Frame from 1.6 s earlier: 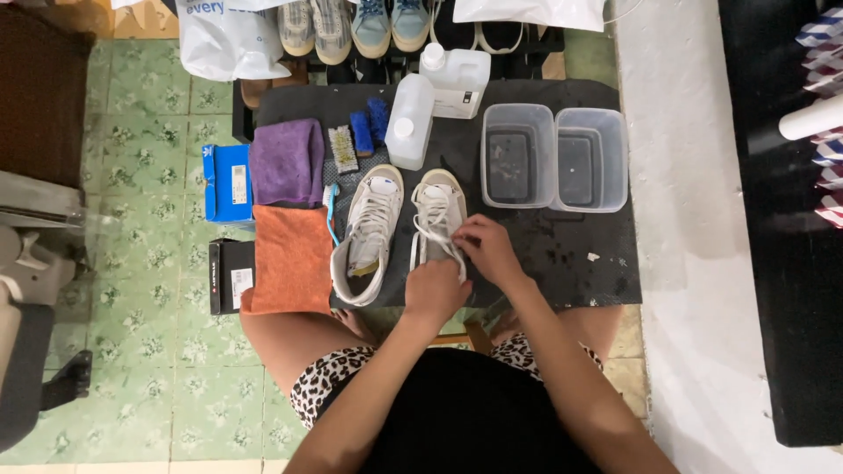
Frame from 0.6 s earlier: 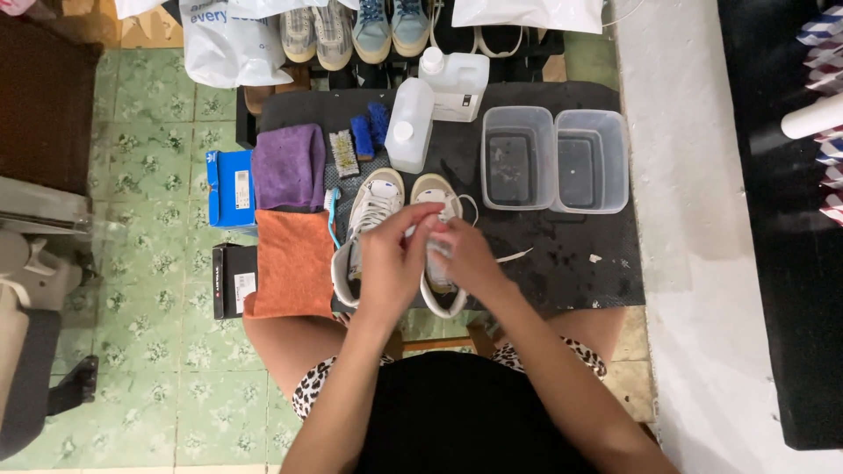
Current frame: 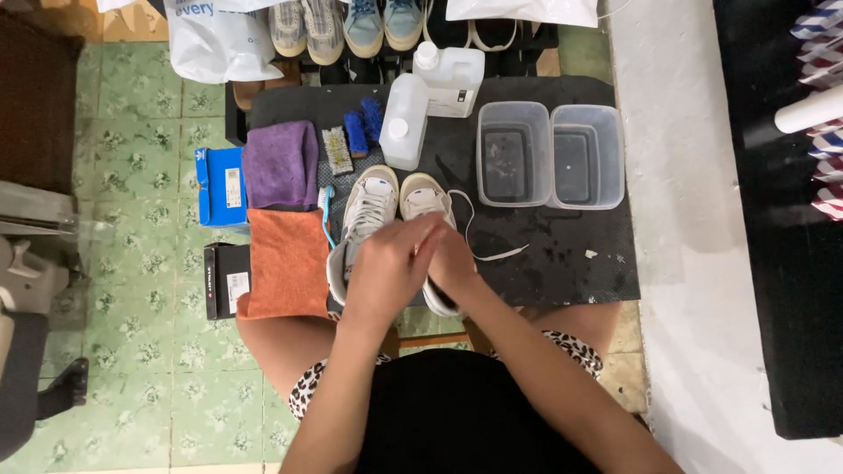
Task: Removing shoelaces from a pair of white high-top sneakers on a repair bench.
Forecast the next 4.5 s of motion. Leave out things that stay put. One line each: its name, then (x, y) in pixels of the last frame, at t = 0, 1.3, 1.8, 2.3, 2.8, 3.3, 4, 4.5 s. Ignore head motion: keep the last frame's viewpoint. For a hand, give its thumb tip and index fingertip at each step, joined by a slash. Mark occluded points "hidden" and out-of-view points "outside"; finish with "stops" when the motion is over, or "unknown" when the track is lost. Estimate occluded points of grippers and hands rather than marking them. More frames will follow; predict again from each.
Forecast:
white high-top sneaker: (428, 211) (438, 244) (432, 244) (433, 245) (443, 246) (442, 247) (435, 244) (431, 245)
white shoelace: (469, 224) (435, 223) (431, 225) (431, 221) (444, 222) (454, 222) (464, 225) (469, 221)
left hand: (442, 237)/(446, 215) (421, 229)/(419, 228) (418, 232)/(416, 227) (411, 221)/(410, 225) (428, 229)/(420, 215) (422, 229)/(416, 217) (416, 232)/(409, 220) (411, 232)/(403, 221)
right hand: (425, 241)/(424, 248) (453, 237)/(451, 226) (439, 230)/(439, 225) (445, 224)/(445, 221) (451, 212)/(450, 213) (473, 218)/(469, 208) (477, 215)/(499, 236) (507, 229)/(513, 233)

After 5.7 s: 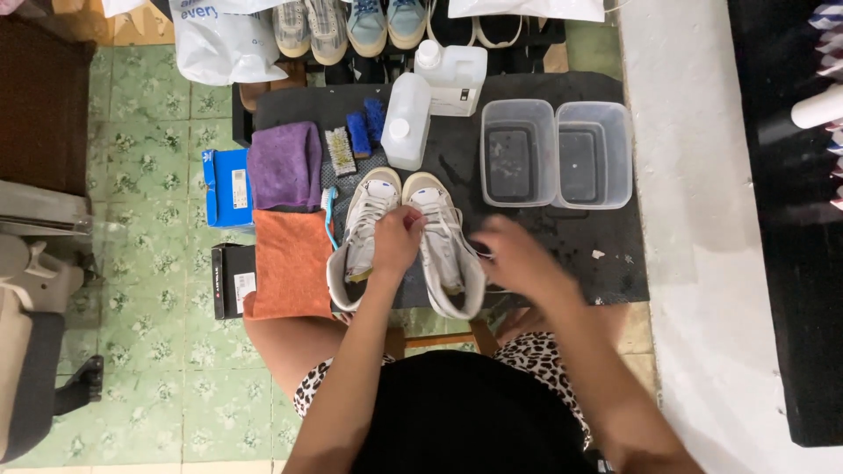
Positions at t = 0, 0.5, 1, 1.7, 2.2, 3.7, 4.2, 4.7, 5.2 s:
white shoelace: (450, 232) (426, 216) (430, 225) (430, 198) (471, 211) (449, 229) (458, 244) (466, 241) (470, 231)
left hand: (424, 220)/(422, 221) (409, 222)/(415, 202) (421, 220)/(420, 223) (442, 255)/(418, 226) (424, 237)/(423, 210) (430, 226)/(421, 218) (428, 227)/(418, 223) (432, 229)/(422, 227) (427, 224)/(419, 221)
right hand: (477, 263)/(472, 243) (420, 226)/(423, 225) (435, 207)/(434, 212) (424, 187)/(428, 191) (490, 160)/(482, 171) (447, 204)/(448, 205) (437, 205)/(442, 213) (446, 194)/(458, 232) (461, 204)/(476, 232)

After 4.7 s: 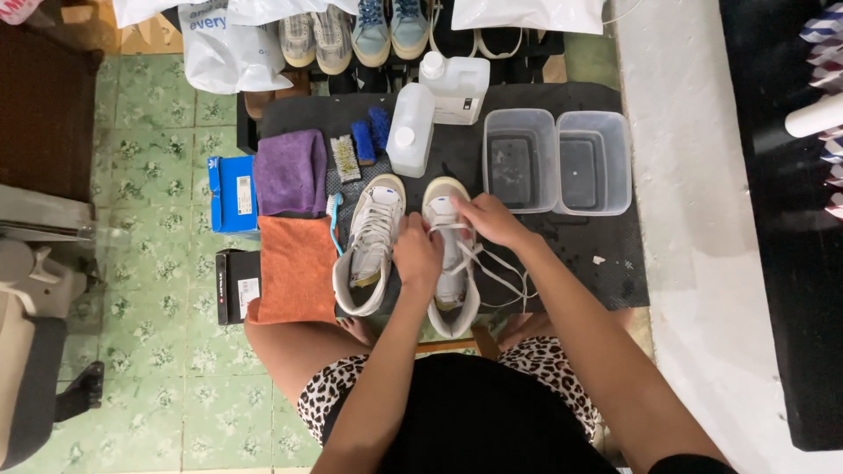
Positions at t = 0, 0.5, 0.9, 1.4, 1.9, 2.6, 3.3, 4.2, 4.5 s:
white shoelace: (469, 248) (473, 237) (473, 240) (473, 230) (480, 235) (479, 240) (473, 241) (434, 209) (434, 219)
left hand: (435, 236)/(425, 233) (430, 231)/(423, 227) (431, 230)/(423, 227) (423, 230)/(415, 226) (424, 231)/(414, 226) (422, 232)/(413, 226) (419, 223)/(418, 223) (432, 207)/(442, 189) (423, 217)/(436, 189)
right hand: (450, 201)/(462, 238) (465, 211)/(479, 239) (471, 226)/(496, 243) (488, 236)/(509, 242) (523, 238)/(525, 255) (538, 259)/(539, 271) (493, 277)/(502, 282) (432, 237)/(436, 239) (429, 230)/(430, 227)

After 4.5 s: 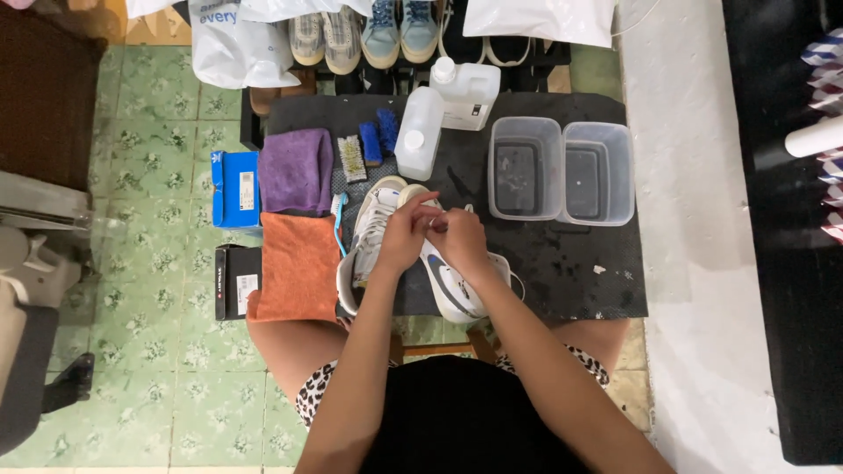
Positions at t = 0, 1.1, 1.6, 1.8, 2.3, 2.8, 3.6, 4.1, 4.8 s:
white high-top sneaker: (448, 266) (445, 247) (450, 252) (454, 255) (437, 247) (441, 245) (439, 250) (445, 256) (444, 256)
white shoelace: (436, 220) (444, 213) (434, 205) (446, 197) (458, 203) (463, 266) (442, 228) (459, 225) (452, 228)
left hand: (426, 218)/(440, 190) (419, 219)/(424, 220) (430, 218)/(420, 198) (444, 232)/(435, 215) (413, 199)/(421, 208) (494, 366)/(518, 339) (421, 220)/(425, 214) (445, 238)/(430, 214) (430, 231)/(427, 218)
right hand: (430, 231)/(432, 228) (459, 197)/(452, 196) (438, 201)/(436, 196) (458, 170)/(451, 170) (480, 185)/(474, 184) (477, 225)/(467, 220) (449, 213)/(449, 212) (459, 207)/(455, 209) (455, 231)/(457, 223)

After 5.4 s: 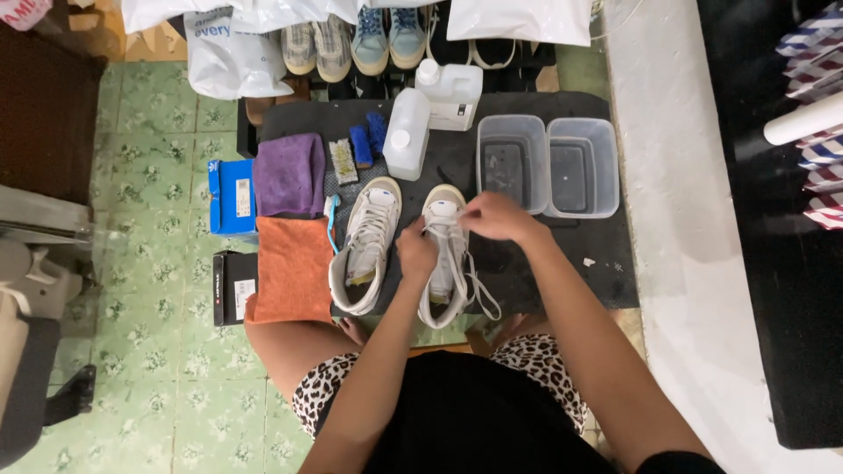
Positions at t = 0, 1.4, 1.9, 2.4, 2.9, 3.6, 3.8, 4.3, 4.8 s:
white shoelace: (453, 229) (476, 225) (487, 233) (513, 223) (481, 257) (495, 251) (494, 251) (493, 245) (438, 222)
left hand: (422, 235)/(422, 219) (416, 235)/(416, 218) (416, 239)/(415, 216) (410, 236)/(410, 215) (414, 224)/(416, 222) (420, 213)/(420, 211) (416, 210)/(409, 196) (376, 196)/(388, 186) (423, 225)/(427, 215)
right hand: (456, 224)/(472, 231) (532, 228)/(536, 237) (568, 260)/(591, 268) (674, 208)/(694, 224) (516, 249)/(515, 247) (443, 268)/(437, 233) (441, 270)/(431, 232) (454, 258)/(446, 208) (463, 262)/(444, 217)

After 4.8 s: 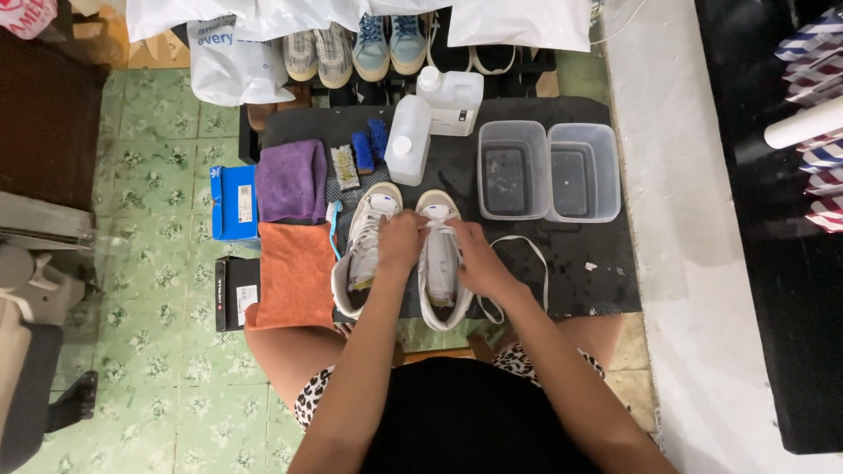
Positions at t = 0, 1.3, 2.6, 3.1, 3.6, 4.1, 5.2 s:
white shoelace: (440, 228) (477, 255) (445, 201) (488, 201) (501, 247) (468, 239) (470, 261)
left hand: (425, 231)/(428, 221) (422, 203)/(415, 165) (434, 244)/(421, 231) (427, 243)/(430, 222) (431, 238)/(437, 220) (438, 231)/(431, 224) (436, 236)/(434, 216)
right hand: (465, 268)/(446, 223) (428, 283)/(419, 261) (425, 195)/(427, 212) (562, 160)/(564, 182) (578, 285)/(585, 296) (472, 245)/(462, 226) (445, 224)/(444, 222)

